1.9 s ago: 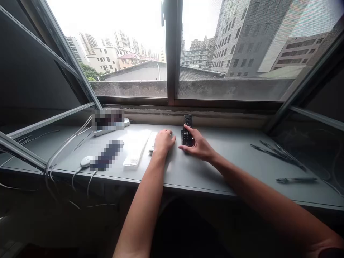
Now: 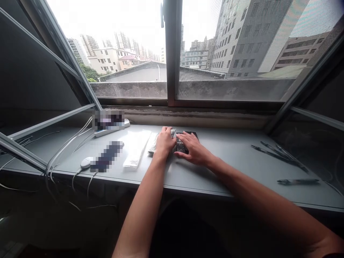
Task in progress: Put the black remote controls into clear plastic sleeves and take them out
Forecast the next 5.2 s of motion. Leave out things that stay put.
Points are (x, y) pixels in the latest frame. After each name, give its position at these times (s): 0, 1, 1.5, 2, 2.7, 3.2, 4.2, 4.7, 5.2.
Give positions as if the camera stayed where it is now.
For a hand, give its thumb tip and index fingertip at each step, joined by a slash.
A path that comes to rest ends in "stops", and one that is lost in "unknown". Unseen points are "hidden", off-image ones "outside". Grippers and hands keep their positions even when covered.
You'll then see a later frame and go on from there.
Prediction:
black remote control: (173, 133) (166, 138) (174, 143) (179, 140) (179, 143) (181, 145) (188, 150) (191, 154) (191, 155)
clear plastic sleeve: (172, 133) (170, 142) (175, 147) (181, 145) (180, 147) (182, 148) (181, 138) (180, 131) (180, 129)
left hand: (173, 136)/(173, 127) (159, 120)/(154, 120) (173, 122)/(166, 119) (171, 120)/(174, 121) (176, 122)/(178, 125) (177, 122)/(182, 126) (180, 126)/(186, 130) (182, 127)/(187, 133) unknown
right hand: (175, 154)/(174, 135) (183, 135)/(172, 155) (179, 140)/(170, 152) (178, 147)/(173, 152) (176, 150)/(173, 152) (177, 147)/(175, 150) (179, 146)/(177, 147) (180, 143)/(178, 146) (181, 141)/(178, 144)

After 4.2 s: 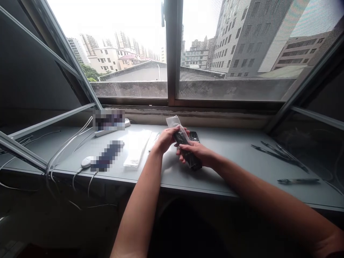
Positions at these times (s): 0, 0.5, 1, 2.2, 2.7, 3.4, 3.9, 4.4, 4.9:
black remote control: (188, 150) (191, 154) (192, 154) (194, 154) (197, 165) stops
clear plastic sleeve: (182, 138) (180, 130) (180, 128) (176, 133) (170, 144) (172, 144) (172, 144) (173, 144) (172, 133)
right hand: (179, 146)/(177, 147) (180, 143)/(179, 145) (181, 141)/(179, 144) (182, 148)/(176, 146) (186, 169)/(174, 167) (188, 169)/(177, 167) (188, 168)/(178, 168) (188, 170)/(178, 169) (189, 171)/(179, 169)

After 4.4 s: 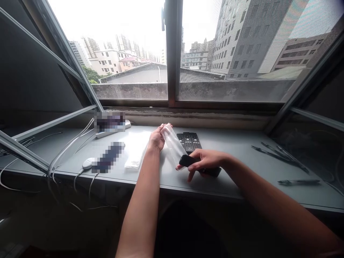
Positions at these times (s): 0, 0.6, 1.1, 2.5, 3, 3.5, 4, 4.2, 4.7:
black remote control: (200, 166) (200, 165) (200, 166) (199, 166) (199, 165) (199, 166) (199, 162) (196, 158) (193, 142)
clear plastic sleeve: (173, 145) (173, 134) (137, 145) (144, 147) (145, 145) (140, 148) stops
left hand: (164, 124)/(167, 123) (165, 126)/(164, 124) (141, 134)/(139, 131) (153, 142)/(151, 134) (153, 138)/(152, 133) (151, 146)/(144, 134) (146, 152)/(143, 139) (158, 138)/(150, 128) (190, 125)/(189, 126)
right hand: (189, 171)/(178, 170) (190, 172)/(179, 170) (193, 174)/(182, 172) (191, 173)/(181, 172) (190, 173)/(181, 171) (191, 174)/(180, 173) (188, 164)/(178, 162) (185, 155)/(178, 156) (191, 132)/(185, 137)

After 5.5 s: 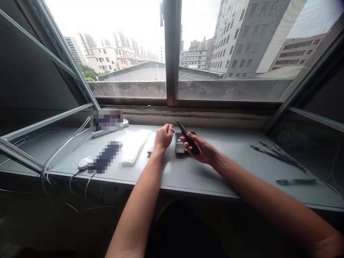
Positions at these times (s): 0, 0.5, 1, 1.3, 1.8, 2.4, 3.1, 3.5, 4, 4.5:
black remote control: (188, 138) (189, 136) (192, 140) (187, 138) (192, 136) (189, 135) (190, 135) (186, 132) (183, 136) (176, 145)
left hand: (171, 126)/(174, 129) (174, 130)/(176, 134) (175, 131)/(177, 135) (175, 131)/(177, 136) (176, 131)/(177, 136) (176, 132)/(177, 137) (175, 132)/(177, 136) (169, 130)/(171, 133) (161, 138)/(165, 135) (162, 133)/(163, 132)
right hand: (188, 134)/(182, 134) (190, 133)/(181, 134) (190, 134)/(181, 135) (191, 134)/(182, 135) (192, 134)/(183, 134) (192, 132)/(183, 133) (192, 132)/(183, 134) (187, 139)/(185, 133) (183, 144)/(180, 138) (178, 157)/(174, 139)

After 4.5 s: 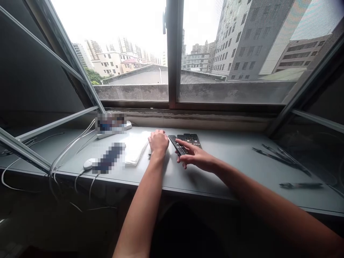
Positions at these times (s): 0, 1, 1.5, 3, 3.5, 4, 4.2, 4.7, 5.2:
black remote control: (178, 146) (173, 148) (174, 147) (172, 151) stops
black remote control: hidden hidden hidden (181, 142) (180, 144) (182, 147) (182, 148) (184, 149) (187, 152)
clear plastic sleeve: hidden hidden hidden (183, 147) (181, 148) (183, 148) (182, 148) (182, 144) (179, 134)
left hand: (164, 135)/(165, 134) (162, 140)/(164, 138) (162, 141)/(164, 137) (177, 124)/(173, 120) (173, 126)/(179, 128) (173, 124)/(181, 129) (177, 127)/(181, 131) (177, 126)/(181, 133) (180, 127)/(184, 133)
right hand: (179, 158)/(175, 141) (173, 160)/(171, 149) (173, 157)/(174, 146) (179, 148)/(180, 152) (178, 152)/(177, 153) (178, 151)/(177, 153) (178, 150)/(177, 152) stops

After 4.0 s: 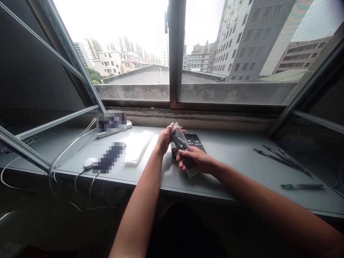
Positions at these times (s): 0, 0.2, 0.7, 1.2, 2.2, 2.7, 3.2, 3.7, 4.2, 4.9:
black remote control: (183, 147) (184, 148) (185, 149) (188, 152) (200, 143) (197, 144) (193, 158) (193, 162) (193, 167) (192, 170)
clear plastic sleeve: (184, 148) (184, 148) (183, 144) (180, 134) (161, 128) (166, 126) (174, 139) (172, 146) (170, 148) (170, 148)
left hand: (175, 124)/(182, 129) (178, 126)/(183, 131) (179, 125)/(182, 132) (181, 127)/(185, 133) (155, 125)/(154, 122) (172, 125)/(173, 124) (176, 127)/(179, 128) (166, 127)/(170, 126) (164, 126)/(167, 125) (163, 127)/(166, 126)
right hand: (179, 151)/(178, 153) (180, 150)/(178, 152) (180, 149)/(180, 151) (180, 147)/(180, 150) (190, 137)/(186, 141) (187, 142)/(183, 135) (183, 162)/(174, 157) (185, 171)/(175, 166) (186, 177)/(173, 170) (188, 181)/(172, 174)

